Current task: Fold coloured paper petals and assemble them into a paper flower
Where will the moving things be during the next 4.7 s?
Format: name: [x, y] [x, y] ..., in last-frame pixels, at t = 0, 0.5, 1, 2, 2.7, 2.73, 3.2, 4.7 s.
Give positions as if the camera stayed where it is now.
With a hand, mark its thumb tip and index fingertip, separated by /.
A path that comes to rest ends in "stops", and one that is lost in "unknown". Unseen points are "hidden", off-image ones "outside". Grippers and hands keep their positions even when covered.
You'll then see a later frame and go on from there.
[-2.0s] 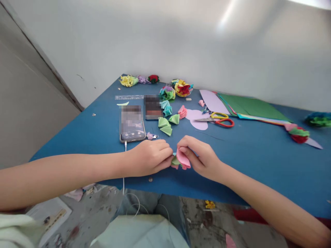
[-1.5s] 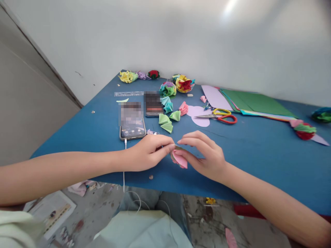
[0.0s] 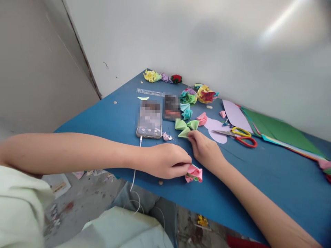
bunch of pink, green and blue paper petals: [194, 174] [192, 174] [190, 166] [188, 170] [188, 169] [188, 169] [191, 168] [188, 179]
folded light green paper petal: [185, 132] [185, 139] [190, 156] [201, 147] [194, 172] [194, 171] [196, 169] [193, 178]
left hand: [189, 168]/[182, 173] [187, 166]/[181, 170] [187, 161]/[178, 165] [183, 165]/[176, 167] [185, 159]/[178, 165] [185, 159]/[179, 165] [186, 158]/[183, 166] [183, 169]/[175, 175]
right hand: [191, 140]/[188, 138] [192, 143]/[192, 144] [194, 153]/[184, 143] [203, 142]/[199, 142] [194, 163]/[189, 163] [193, 163]/[189, 162] [193, 161]/[192, 159] [193, 173]/[189, 173]

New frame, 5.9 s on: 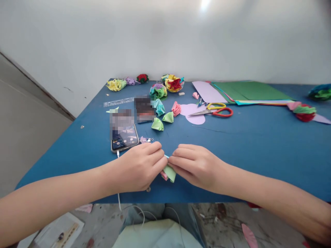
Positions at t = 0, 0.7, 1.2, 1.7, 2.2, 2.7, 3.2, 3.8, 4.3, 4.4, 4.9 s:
left hand: [161, 167]/[160, 167] [162, 169]/[166, 165] [161, 161]/[163, 165] [163, 160]/[158, 169] [159, 169]/[156, 174] [162, 165]/[156, 174] [161, 162]/[159, 173] [163, 160]/[164, 162] [163, 166]/[159, 171] [164, 167]/[159, 172] [164, 162]/[165, 168]
right hand: [173, 166]/[174, 169] [172, 166]/[169, 168] [172, 165]/[170, 164] [170, 165]/[174, 169] [171, 171]/[171, 171] [171, 169]/[174, 173] [169, 173]/[169, 166] [173, 162]/[171, 163] [170, 166]/[173, 169] stops

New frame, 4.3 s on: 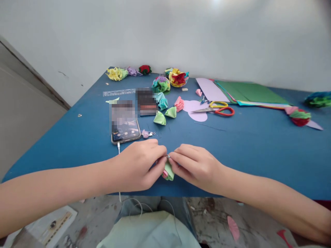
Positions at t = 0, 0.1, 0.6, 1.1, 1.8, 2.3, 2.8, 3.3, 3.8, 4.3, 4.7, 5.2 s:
bunch of pink, green and blue paper petals: [168, 170] [168, 168] [166, 164] [166, 159] [167, 162] [168, 161] [170, 168] [171, 165] [168, 172] [166, 168] [167, 163] [169, 162]
folded light green paper petal: [170, 172] [171, 170] [169, 166] [168, 161] [168, 163] [170, 162] [171, 169] [172, 167] [170, 172] [168, 170] stops
left hand: [165, 160]/[161, 165] [166, 161]/[160, 165] [166, 156]/[167, 163] [165, 152]/[164, 152] [163, 153]/[161, 159] [162, 157]/[163, 153] [167, 159]/[161, 165] [169, 156]/[162, 165] [164, 163]/[161, 163] [161, 161]/[160, 163] [166, 160]/[160, 160] [167, 158]/[159, 159]

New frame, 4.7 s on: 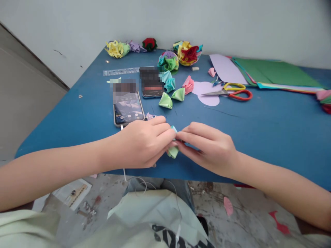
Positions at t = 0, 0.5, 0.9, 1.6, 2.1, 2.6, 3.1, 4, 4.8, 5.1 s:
bunch of pink, green and blue paper petals: [172, 147] [174, 146] [173, 142] [174, 148] [173, 149] [174, 148] [175, 151] [175, 151] [176, 155] [176, 158]
folded light green paper petal: [173, 152] [174, 152] [173, 148] [175, 150] [173, 151] [174, 151] [175, 153] [176, 153] [178, 156] [178, 159]
left hand: [170, 144]/[165, 144] [172, 142]/[163, 143] [168, 141]/[163, 144] [171, 142]/[169, 145] [170, 142]/[167, 151] [170, 143]/[162, 151] [172, 144]/[166, 153] [173, 144]/[165, 153] [175, 144]/[169, 151] [173, 150]/[172, 154]
right hand: [179, 143]/[177, 142] [180, 143]/[178, 145] [179, 140]/[178, 143] [181, 144]/[184, 146] [176, 143]/[182, 148] [175, 143]/[180, 147] [177, 142]/[180, 147] [176, 143]/[181, 149] [182, 146]/[178, 149] [181, 149]/[179, 151]

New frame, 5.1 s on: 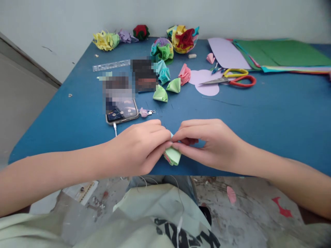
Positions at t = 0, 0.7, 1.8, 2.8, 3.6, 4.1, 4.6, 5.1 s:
bunch of pink, green and blue paper petals: [172, 154] [170, 149] [172, 129] [174, 129] [173, 124] [172, 124] [174, 128] [173, 128]
folded light green paper petal: [174, 156] [170, 154] [173, 137] [176, 140] [173, 135] [174, 132] [174, 139] [174, 138]
left hand: [168, 146]/[168, 150] [166, 146]/[168, 151] [159, 135]/[165, 137] [161, 138]/[170, 138] [161, 132]/[167, 128] [165, 131]/[162, 130] [164, 141]/[169, 135] [163, 134]/[166, 131]
right hand: [176, 144]/[175, 147] [175, 145]/[177, 149] [179, 132]/[179, 123] [181, 132]/[178, 129] [181, 127]/[179, 124] [182, 122]/[180, 122] [179, 133]/[181, 128] [179, 125]/[176, 125]

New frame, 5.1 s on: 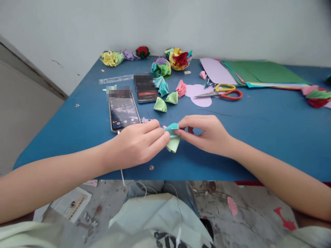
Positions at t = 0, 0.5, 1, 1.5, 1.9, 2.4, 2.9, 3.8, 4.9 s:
bunch of pink, green and blue paper petals: [173, 136] [173, 140] [168, 132] [171, 141] [174, 141] [172, 143] [173, 143] [174, 146] [171, 146]
left hand: [164, 141]/[167, 138] [167, 135]/[163, 128] [164, 125]/[162, 128] [170, 134]/[169, 138] [169, 141]/[174, 137] [167, 139]/[170, 138] [166, 139]/[169, 137] [169, 139]/[166, 144] [168, 146]/[162, 145]
right hand: [178, 132]/[175, 133] [178, 134]/[174, 132] [184, 138]/[173, 127] [177, 142]/[175, 134] [177, 138]/[175, 133] [177, 139]/[173, 133] [176, 138]/[174, 134] [177, 142]/[173, 139] [177, 141]/[173, 143]

